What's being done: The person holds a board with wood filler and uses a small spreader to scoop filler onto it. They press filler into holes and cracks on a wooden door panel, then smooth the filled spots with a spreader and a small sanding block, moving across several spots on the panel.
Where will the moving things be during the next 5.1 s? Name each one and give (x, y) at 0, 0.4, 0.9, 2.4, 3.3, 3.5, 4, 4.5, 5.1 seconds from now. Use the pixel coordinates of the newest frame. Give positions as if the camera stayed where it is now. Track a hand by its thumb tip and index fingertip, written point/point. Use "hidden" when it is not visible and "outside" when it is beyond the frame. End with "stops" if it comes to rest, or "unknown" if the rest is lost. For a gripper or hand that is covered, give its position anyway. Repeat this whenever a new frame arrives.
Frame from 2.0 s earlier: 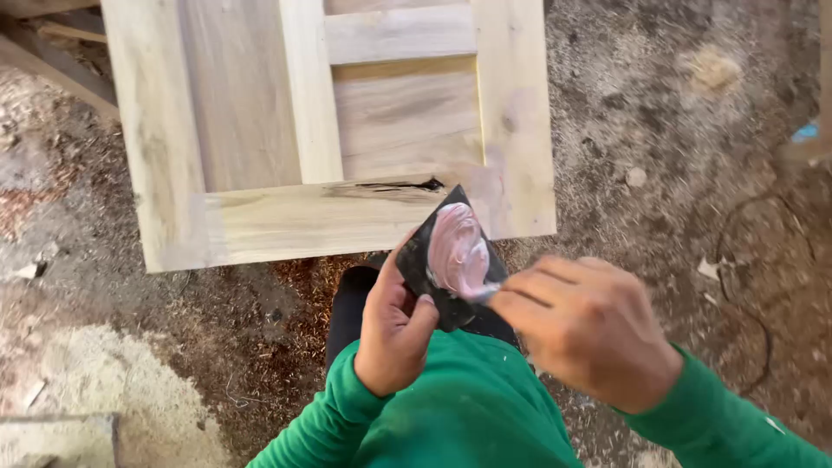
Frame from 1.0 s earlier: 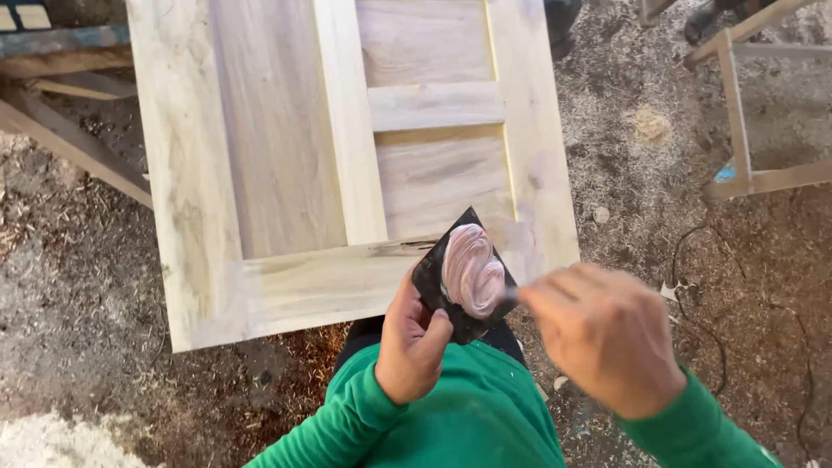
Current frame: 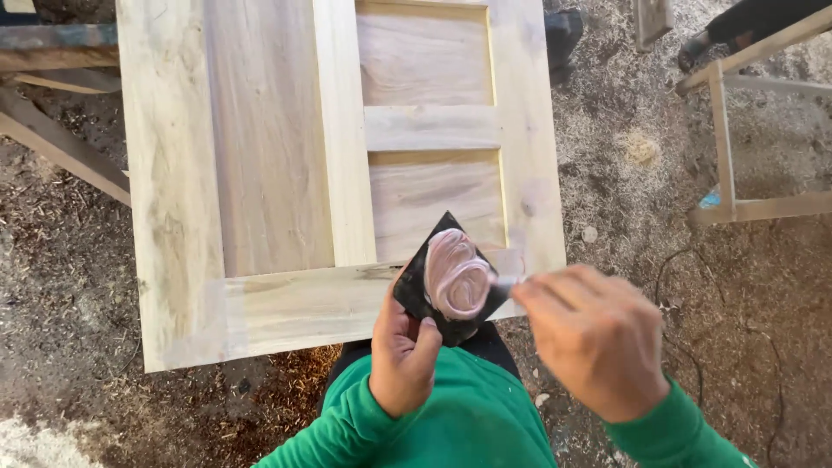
black mixing board with pink filler: (450, 279) (445, 274) (452, 276) (460, 303) (470, 282) (467, 278) (470, 275) (460, 274) (465, 283)
small gray metal spreader: (510, 282) (475, 287) (474, 284) (482, 234) (530, 261) (505, 283) (511, 264) (496, 250) (494, 261)
left hand: (431, 324)/(421, 259) (425, 320)/(416, 254) (432, 323)/(423, 258) (442, 333)/(442, 268) (447, 322)/(445, 260) (447, 312)/(443, 255) (450, 325)/(445, 251) (437, 328)/(427, 258) (452, 333)/(442, 264)
right hand: (525, 299)/(519, 290) (494, 316)/(480, 300) (494, 313)/(479, 295) (491, 287)/(468, 271) (521, 299)/(506, 277) (532, 311)/(505, 292) (546, 268)/(519, 263) (528, 260)/(507, 253) (506, 282)/(483, 270)

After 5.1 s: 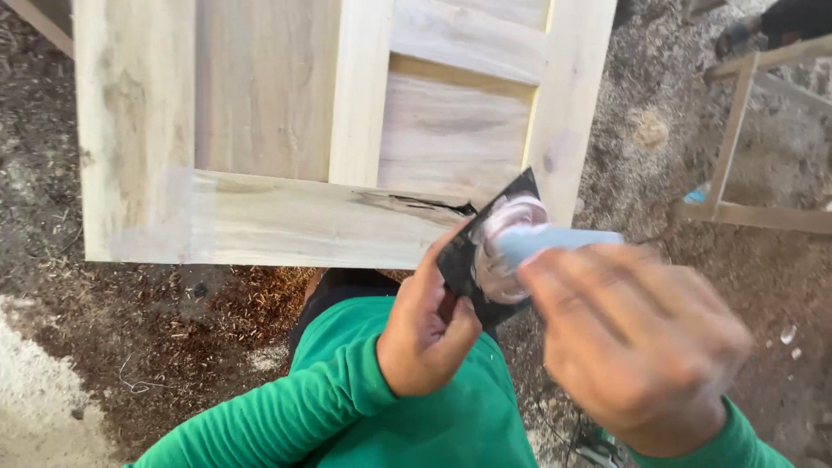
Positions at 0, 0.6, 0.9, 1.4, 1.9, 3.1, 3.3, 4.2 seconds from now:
black mixing board with pink filler: (494, 252) (499, 259) (492, 256) (511, 276) (516, 307) (507, 288) (503, 289) (497, 238)
small gray metal spreader: (556, 250) (548, 281) (574, 295) (620, 356) (708, 337) (596, 384) (588, 295) (542, 317)
left hand: (467, 304)/(472, 224) (463, 308)/(481, 226) (452, 285)/(471, 226) (460, 282)/(478, 227) (462, 294)/(494, 240) (461, 286)/(480, 233) (454, 284)/(473, 237) (458, 264)/(470, 217)
right hand: (564, 278)/(542, 259) (577, 324)/(544, 291) (584, 336)/(557, 302) (581, 410)/(598, 407) (734, 328)/(737, 330) (566, 443)/(605, 427) (570, 322)/(588, 324) (534, 368)/(524, 334)

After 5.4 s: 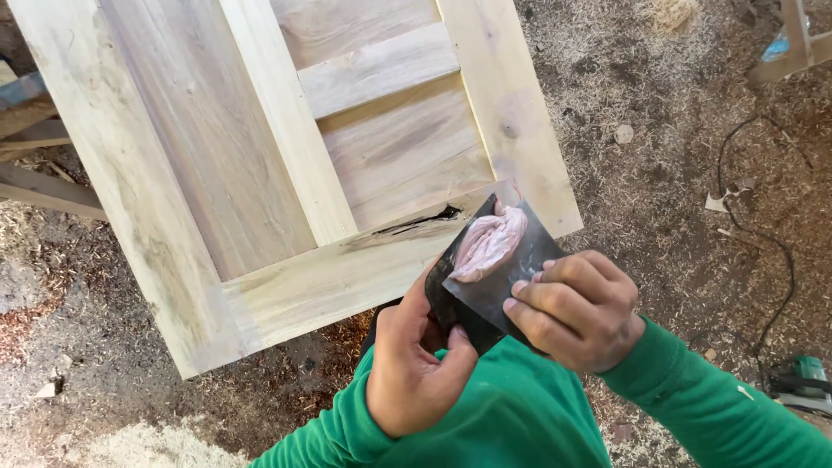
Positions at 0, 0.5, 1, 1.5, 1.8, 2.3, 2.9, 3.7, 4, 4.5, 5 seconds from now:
black mixing board with pink filler: (484, 270) (470, 301) (498, 342) (489, 350) (486, 340) (465, 356) (439, 265) (428, 267) (426, 253) (445, 262) (452, 253)
small gray metal spreader: (510, 276) (629, 264) (556, 272) (553, 291) (566, 331) (536, 268) (541, 369) (577, 266) (548, 301) (517, 255) (585, 197)
left hand: (460, 333)/(456, 253) (438, 307)/(455, 268) (469, 321)/(491, 278) (459, 317)/(472, 269) (458, 314)/(478, 274) (436, 326)/(451, 286) (404, 273)/(397, 225) (396, 276)/(387, 232) (400, 275)/(382, 239) (417, 275)/(402, 245) (434, 280)/(413, 229)
right hand: (515, 311)/(511, 306) (626, 267)/(656, 258) (560, 260)/(577, 224) (546, 285)/(573, 242) (554, 334)/(570, 293) (521, 283)/(542, 222) (550, 418)/(581, 418) (584, 257)/(593, 221) (540, 255)/(525, 256) (517, 230)/(516, 238) (591, 210)/(604, 184)

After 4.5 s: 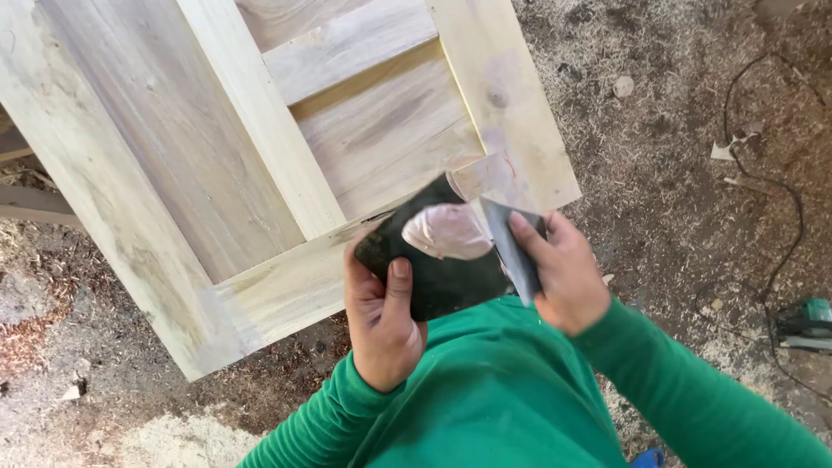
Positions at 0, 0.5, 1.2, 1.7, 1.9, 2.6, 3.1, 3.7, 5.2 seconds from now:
black mixing board with pink filler: (434, 250) (444, 240) (450, 241) (329, 190) (338, 213) (341, 217) (351, 216) (353, 216) (362, 214)
small gray metal spreader: (515, 247) (601, 199) (507, 228) (492, 195) (478, 175) (496, 151) (474, 186) (472, 190) (501, 173)
left hand: (403, 259)/(391, 224) (420, 266)/(406, 207) (431, 241)/(433, 196) (313, 199)/(306, 159) (319, 222)/(310, 185) (324, 224)/(317, 190) (334, 223)/(327, 189) (337, 224)/(329, 189) (347, 221)/(340, 185)
right hand: (520, 221)/(517, 229) (604, 214)/(625, 187) (514, 276)/(486, 246) (499, 215)/(475, 197) (477, 203)/(459, 174) (513, 156)/(497, 140) (475, 211)/(452, 184) (487, 215)/(463, 187) (503, 198)/(490, 169)

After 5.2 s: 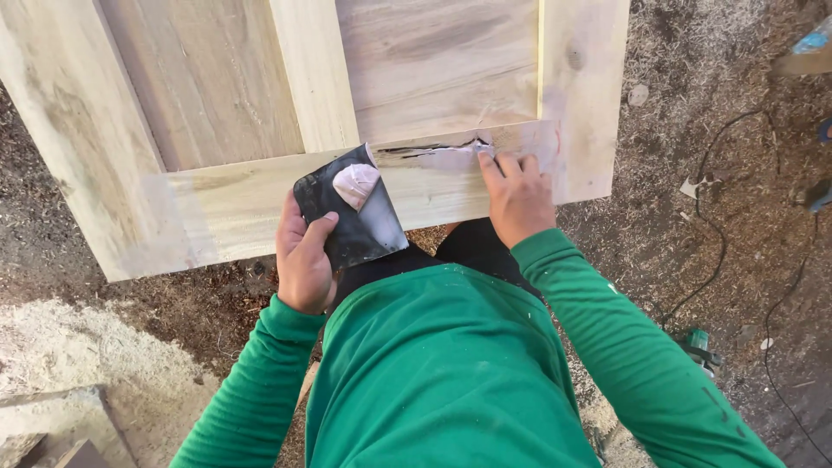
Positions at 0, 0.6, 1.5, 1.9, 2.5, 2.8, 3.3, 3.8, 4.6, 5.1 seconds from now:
black mixing board with pink filler: (350, 208) (346, 210) (344, 213) (340, 219) (349, 223) (386, 226) (359, 227) (369, 234) (396, 242) (306, 230)
small gray metal spreader: (494, 159) (492, 160) (508, 178) (509, 170) (454, 201) (456, 242) (495, 121) (514, 172) (453, 247) (453, 193)
left hand: (333, 216)/(323, 174) (329, 220)/(319, 178) (329, 219)/(322, 178) (324, 226)/(314, 183) (333, 231)/(317, 192) (369, 233)/(356, 183) (339, 241)/(323, 190) (349, 249)/(331, 200) (371, 231)/(377, 201) (277, 228)/(278, 202)
right hand: (495, 186)/(483, 154) (494, 182)/(492, 159) (522, 204)/(507, 180) (522, 193)/(509, 172) (467, 221)/(451, 205) (469, 260)/(453, 255) (506, 119)/(492, 110) (519, 179)/(497, 152) (454, 300)/(432, 277) (445, 219)/(430, 192)

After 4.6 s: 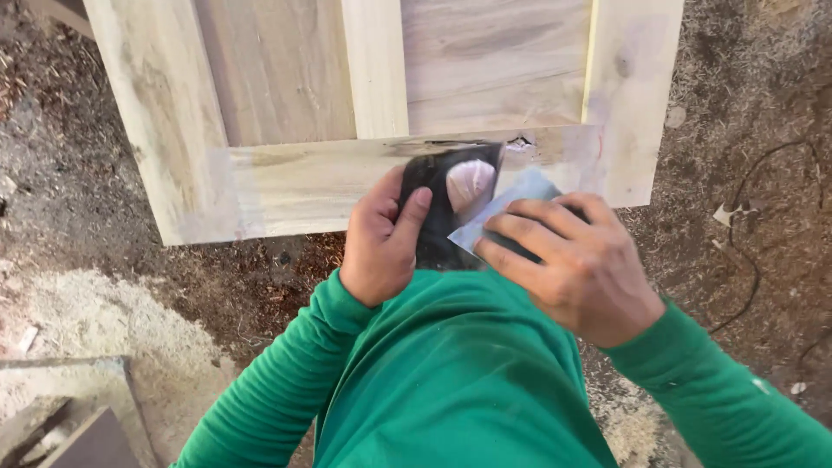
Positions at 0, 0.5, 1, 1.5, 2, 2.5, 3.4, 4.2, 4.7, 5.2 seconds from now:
black mixing board with pink filler: (450, 208) (358, 184) (362, 183) (354, 183) (365, 184) (369, 177) (369, 178) (361, 174) (369, 175) (428, 213)
small gray metal spreader: (510, 221) (503, 178) (540, 157) (478, 183) (520, 168) (547, 157) (578, 155) (589, 167) (600, 161) (602, 230)
left hand: (428, 193)/(439, 165) (331, 176)/(336, 152) (334, 176)/(337, 152) (323, 175)/(329, 151) (337, 173)/(343, 152) (343, 165)/(352, 147) (344, 161)/(354, 145) (335, 160)/(345, 145) (344, 159)/(355, 143) (405, 199)/(415, 181)
right hand: (501, 273)/(483, 246) (489, 202)/(480, 172) (532, 197)/(529, 158) (493, 194)/(479, 171) (514, 204)/(497, 166) (556, 173)/(547, 145) (574, 180)/(570, 145) (586, 199)/(571, 170) (597, 202)/(579, 165) (609, 256)/(600, 218)

